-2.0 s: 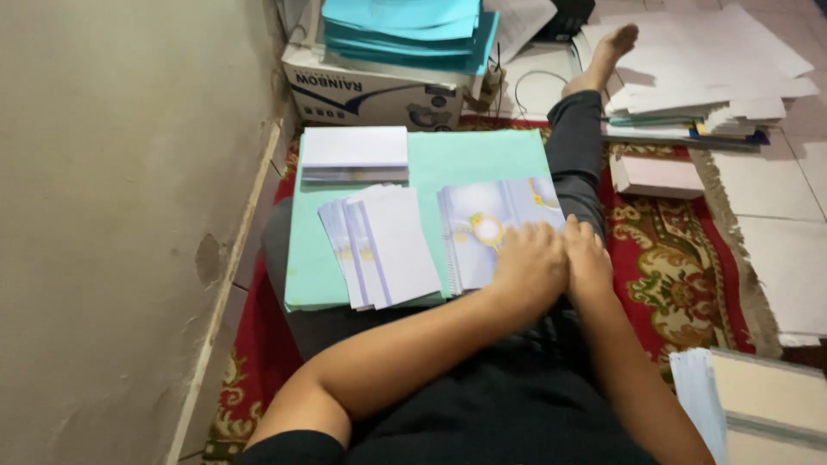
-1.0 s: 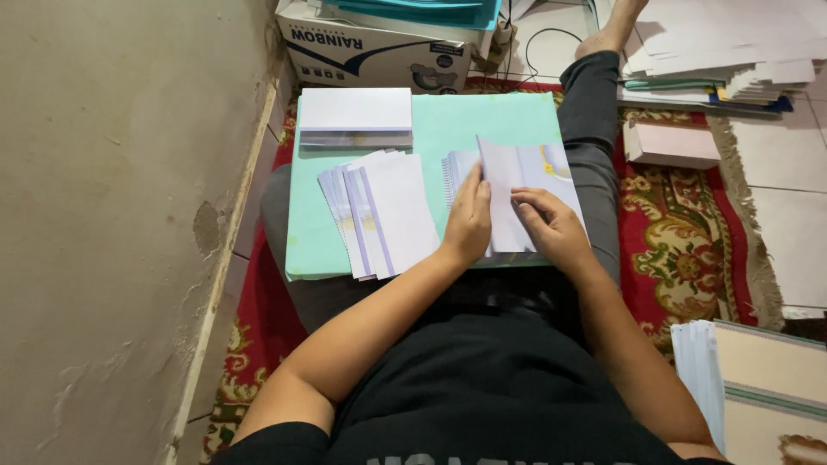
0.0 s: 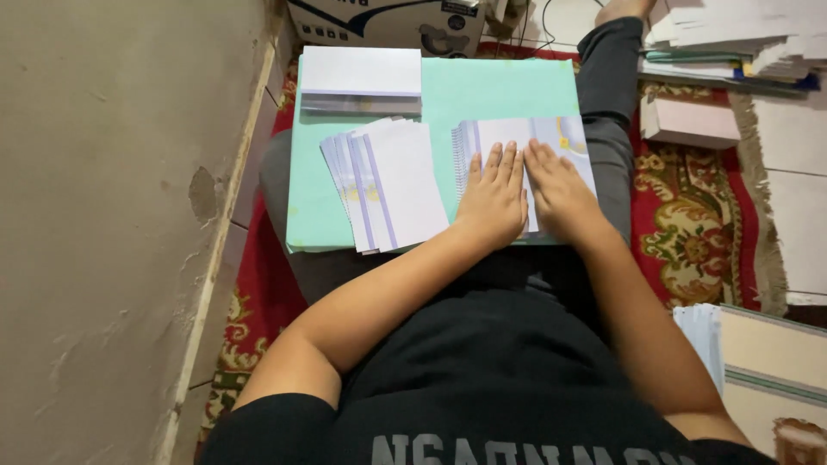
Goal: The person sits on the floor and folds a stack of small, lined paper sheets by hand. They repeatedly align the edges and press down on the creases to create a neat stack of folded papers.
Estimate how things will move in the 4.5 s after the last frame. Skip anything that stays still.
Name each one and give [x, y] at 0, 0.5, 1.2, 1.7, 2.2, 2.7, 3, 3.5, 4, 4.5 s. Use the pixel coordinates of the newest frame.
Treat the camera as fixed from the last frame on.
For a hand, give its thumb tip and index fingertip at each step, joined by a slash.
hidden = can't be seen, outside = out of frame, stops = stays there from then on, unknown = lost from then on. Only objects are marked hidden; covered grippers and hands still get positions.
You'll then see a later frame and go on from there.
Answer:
left hand: [524, 192]/[519, 155] [528, 186]/[525, 150] [530, 153]/[536, 123] [520, 177]/[510, 137] [519, 176]/[508, 134] [520, 175]/[508, 133] [519, 175]/[507, 133] [531, 148]/[533, 113] [532, 159]/[533, 123] [528, 159]/[532, 126]
right hand: [542, 188]/[524, 149] [542, 199]/[534, 160] [548, 231]/[540, 186] [537, 161]/[520, 125] [548, 204]/[525, 164] [549, 212]/[530, 171] [541, 180]/[524, 144] [548, 223]/[539, 181] [548, 206]/[537, 166] [542, 172]/[535, 134]

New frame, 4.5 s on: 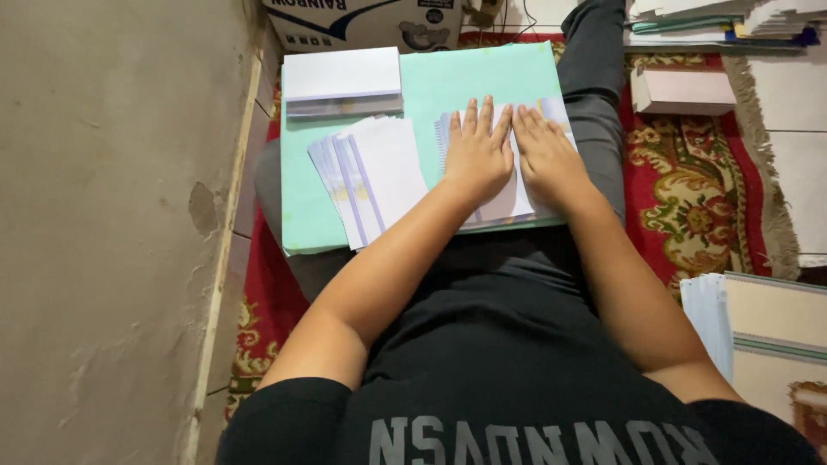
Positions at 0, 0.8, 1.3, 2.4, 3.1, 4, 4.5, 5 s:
lavender printed paper sheet: [491, 165] [492, 164] [483, 169] [379, 183] stops
lavender printed paper sheet: [552, 121] [552, 121] [552, 121] [512, 162] [520, 155] [492, 169] [493, 169] [487, 173]
left hand: [507, 145]/[509, 111] [509, 144]/[511, 109] [502, 243]/[519, 180] [520, 180]/[512, 146] [520, 185]/[514, 144] [502, 181]/[504, 142] [503, 179]/[503, 142] [506, 151]/[508, 117]
right hand: [524, 156]/[514, 119] [527, 183]/[519, 148] [540, 195]/[527, 169] [527, 203]/[522, 171] [541, 181]/[540, 149] [512, 145]/[501, 115] [510, 140]/[501, 108] [527, 197]/[516, 161]

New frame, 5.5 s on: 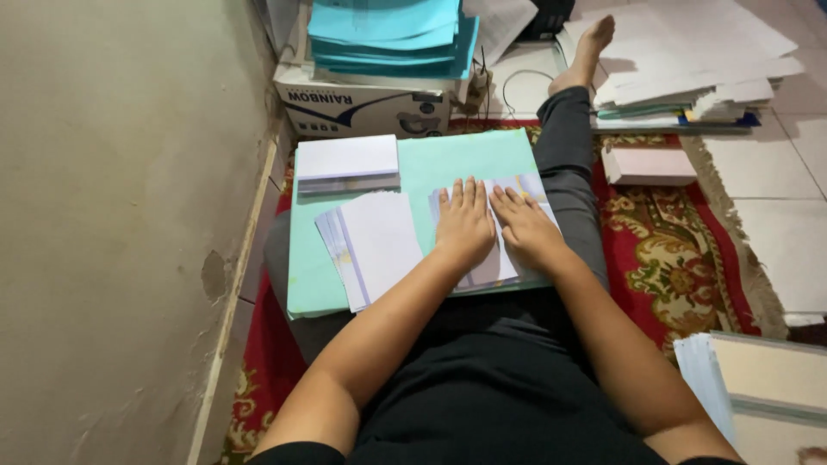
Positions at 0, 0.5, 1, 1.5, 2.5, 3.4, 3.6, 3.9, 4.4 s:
lavender printed paper sheet: [478, 234] [477, 233] [476, 232] [473, 232] [476, 231] [475, 232] [438, 242] [400, 242] [386, 241]
left hand: [486, 213]/[480, 185] [486, 216]/[479, 186] [489, 217]/[490, 187] [490, 217]/[491, 187] [487, 212]/[487, 183] [492, 287]/[507, 251] [460, 273]/[469, 236] [436, 282]/[450, 246] [471, 264]/[467, 229]
right hand: [508, 230]/[487, 196] [508, 226]/[486, 194] [518, 263]/[499, 226] [509, 247]/[492, 211] [507, 226]/[493, 193] [519, 234]/[508, 208] [517, 234]/[507, 208] stops

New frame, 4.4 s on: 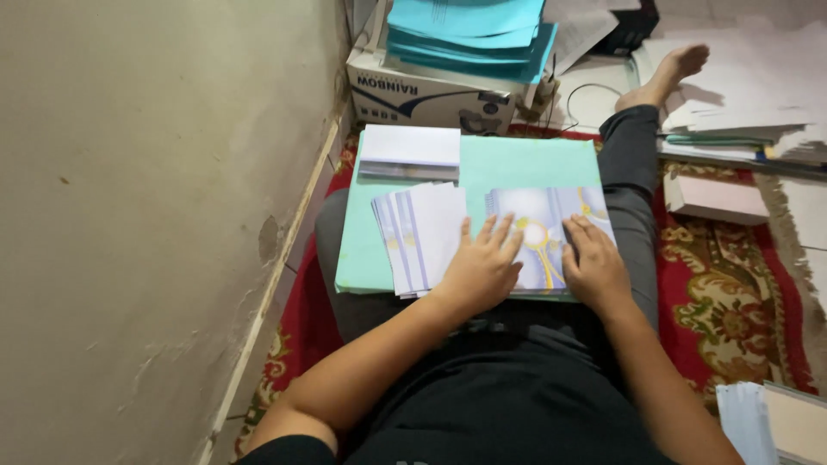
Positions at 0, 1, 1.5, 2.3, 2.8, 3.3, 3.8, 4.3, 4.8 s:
lavender printed paper sheet: [554, 238] [556, 232] [536, 233] [530, 233] [528, 235] [529, 234] [525, 235] stops
left hand: [520, 270]/[522, 234] [560, 255]/[560, 221] [525, 220]/[518, 185] [546, 244]/[543, 210] [542, 243]/[543, 210] [542, 242]/[540, 208] [549, 218]/[551, 190] [549, 219]/[551, 190] [543, 219]/[539, 189]
right hand: [564, 246]/[564, 221] [591, 243]/[620, 220] [561, 262]/[548, 239] [558, 244]/[550, 213] [561, 254]/[548, 219] [554, 225]/[540, 196] [564, 260]/[553, 224] [563, 270]/[551, 232] [556, 248]/[543, 211]

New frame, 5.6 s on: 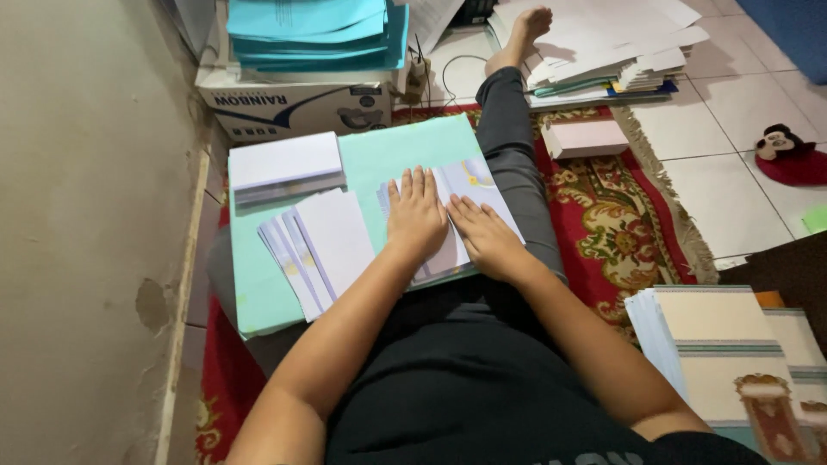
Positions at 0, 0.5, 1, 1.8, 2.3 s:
right hand: [469, 237]/[446, 204] [465, 228]/[445, 196] [460, 219]/[441, 186] [470, 237]/[448, 205] [461, 225]/[444, 196]

